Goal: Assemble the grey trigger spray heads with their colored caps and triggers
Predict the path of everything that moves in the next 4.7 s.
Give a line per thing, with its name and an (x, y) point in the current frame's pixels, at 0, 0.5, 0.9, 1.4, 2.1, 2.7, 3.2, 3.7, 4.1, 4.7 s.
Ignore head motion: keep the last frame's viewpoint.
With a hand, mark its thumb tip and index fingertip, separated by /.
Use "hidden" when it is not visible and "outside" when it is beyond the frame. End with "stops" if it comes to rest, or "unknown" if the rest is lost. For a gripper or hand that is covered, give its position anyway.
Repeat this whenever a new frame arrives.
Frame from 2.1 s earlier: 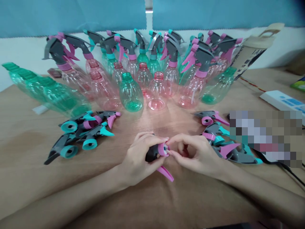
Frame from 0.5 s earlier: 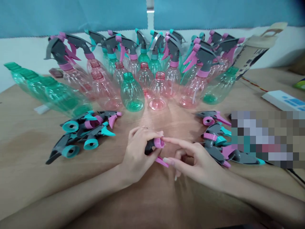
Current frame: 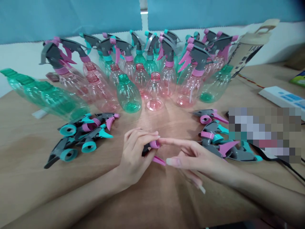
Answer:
left hand: (156, 143)/(159, 141) (160, 146)/(158, 134) (159, 143)/(156, 132) (162, 148)/(156, 134) (165, 152)/(160, 136) (164, 153)/(159, 136) (164, 152)/(160, 136) (167, 157)/(162, 139) (165, 154)/(161, 139) (165, 155)/(161, 138)
right hand: (166, 162)/(155, 141) (163, 166)/(159, 145) (162, 175)/(155, 144) (166, 173)/(158, 144) (165, 182)/(160, 145) (164, 175)/(161, 143) (165, 179)/(159, 147) (167, 171)/(164, 151) (166, 174)/(160, 149) (165, 167)/(161, 145)

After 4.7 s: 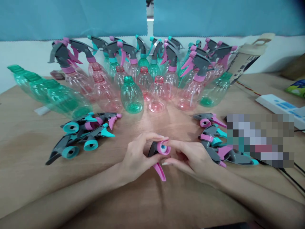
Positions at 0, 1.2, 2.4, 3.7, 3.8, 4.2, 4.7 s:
grey spray head with pink cap and trigger: (158, 150) (160, 155) (155, 170) (199, 123) (209, 118) (213, 117) (218, 124)
grey spray head with teal cap and trigger: (94, 137) (94, 137) (94, 137) (94, 137) (94, 137) (94, 137) (91, 143)
left hand: (167, 155)/(163, 139) (168, 160)/(168, 140) (160, 183)/(182, 150) (218, 124)/(205, 115) (228, 114)/(214, 111) (215, 119)/(211, 113) (102, 152)/(110, 147)
right hand: (167, 166)/(163, 146) (168, 159)/(164, 154) (166, 187)/(161, 178) (250, 117)/(256, 110) (264, 115)/(268, 107) (235, 127)/(234, 118) (157, 154)/(157, 150)

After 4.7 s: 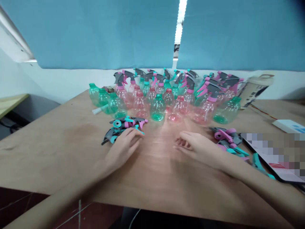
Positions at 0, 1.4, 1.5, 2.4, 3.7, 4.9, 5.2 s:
grey spray head with teal cap and trigger: (131, 133) (158, 139) (160, 141) (162, 141) (161, 140) (158, 139) (158, 136)
small white gasket ring: hidden (162, 141) (164, 143) hidden hidden (177, 126) (172, 137)
left hand: (139, 139)/(144, 137) (165, 144)/(162, 140) (165, 147)/(163, 142) (167, 147)/(169, 142) (164, 144)/(166, 138) (160, 143)/(162, 138) (158, 141)/(160, 134)
right hand: (178, 147)/(178, 145) (169, 137)/(169, 137) (167, 140)/(169, 140) (168, 147)/(168, 141) (169, 147)/(161, 139) (180, 128)/(185, 129) (174, 135)/(177, 132)

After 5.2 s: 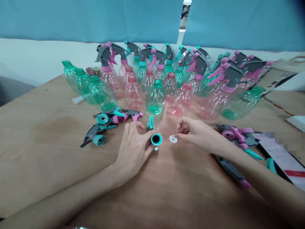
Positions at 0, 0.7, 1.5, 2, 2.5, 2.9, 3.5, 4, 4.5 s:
grey spray head with teal cap and trigger: (154, 136) (157, 140) (164, 152) (163, 151) (164, 150) (164, 151) (164, 152) stops
small white gasket ring: (173, 139) (169, 141) (167, 157) (166, 155) (166, 155) (165, 155) (166, 156) hidden hidden
left hand: (155, 142)/(157, 134) (155, 149)/(161, 142) (166, 164)/(168, 153) (165, 161)/(169, 150) (166, 161)/(167, 149) (167, 161)/(169, 149) (168, 163)/(168, 151) stops
right hand: (176, 137)/(180, 132) (168, 141)/(170, 141) (166, 156)/(166, 157) (165, 154)/(169, 150) (170, 153)/(169, 147) (171, 153)/(171, 148) (177, 159)/(170, 156) (174, 156)/(168, 156) (172, 157)/(170, 158)

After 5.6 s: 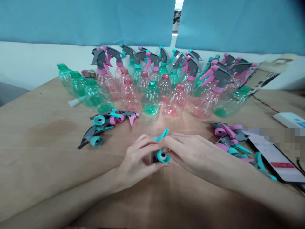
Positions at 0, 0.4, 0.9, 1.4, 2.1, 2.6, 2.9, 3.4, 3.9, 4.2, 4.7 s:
grey spray head with teal cap and trigger: (161, 153) (163, 156) (166, 155) hidden hidden (206, 131) stops
grey spray head with teal cap and trigger: (91, 137) (91, 137) (91, 137) (91, 137) (91, 137) (82, 147) (89, 146) (131, 154) (155, 143) (153, 137) (155, 138)
left hand: (166, 162)/(166, 153) (169, 169)/(167, 159) (173, 163)/(172, 159) unknown
right hand: (175, 154)/(167, 157) (178, 161)/(166, 160) (187, 159)/(175, 162) (232, 121)/(223, 117) (203, 135)/(199, 129) (141, 155)/(140, 152) (120, 159)/(118, 157) (142, 153)/(138, 150) (163, 143)/(146, 125) (160, 140)/(143, 125) (161, 141)/(148, 132)

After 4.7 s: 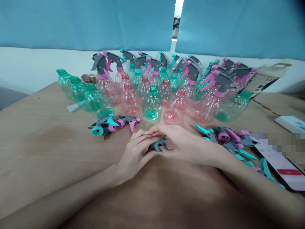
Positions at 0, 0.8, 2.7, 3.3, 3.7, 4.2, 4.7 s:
grey spray head with teal cap and trigger: (157, 146) (155, 143) (158, 145) (160, 146) (161, 145) (161, 147) (162, 150)
left hand: (161, 151)/(163, 141) (159, 149)/(160, 136) (159, 150)/(161, 138) (159, 152)/(163, 140) (160, 151)/(162, 143) (160, 151)/(162, 145) (161, 155)/(163, 149)
right hand: (164, 149)/(150, 140) (175, 149)/(169, 156) (177, 150)/(168, 157) (173, 143)/(159, 150) (170, 145)/(158, 148) (167, 150)/(161, 148) (169, 150)/(163, 153)

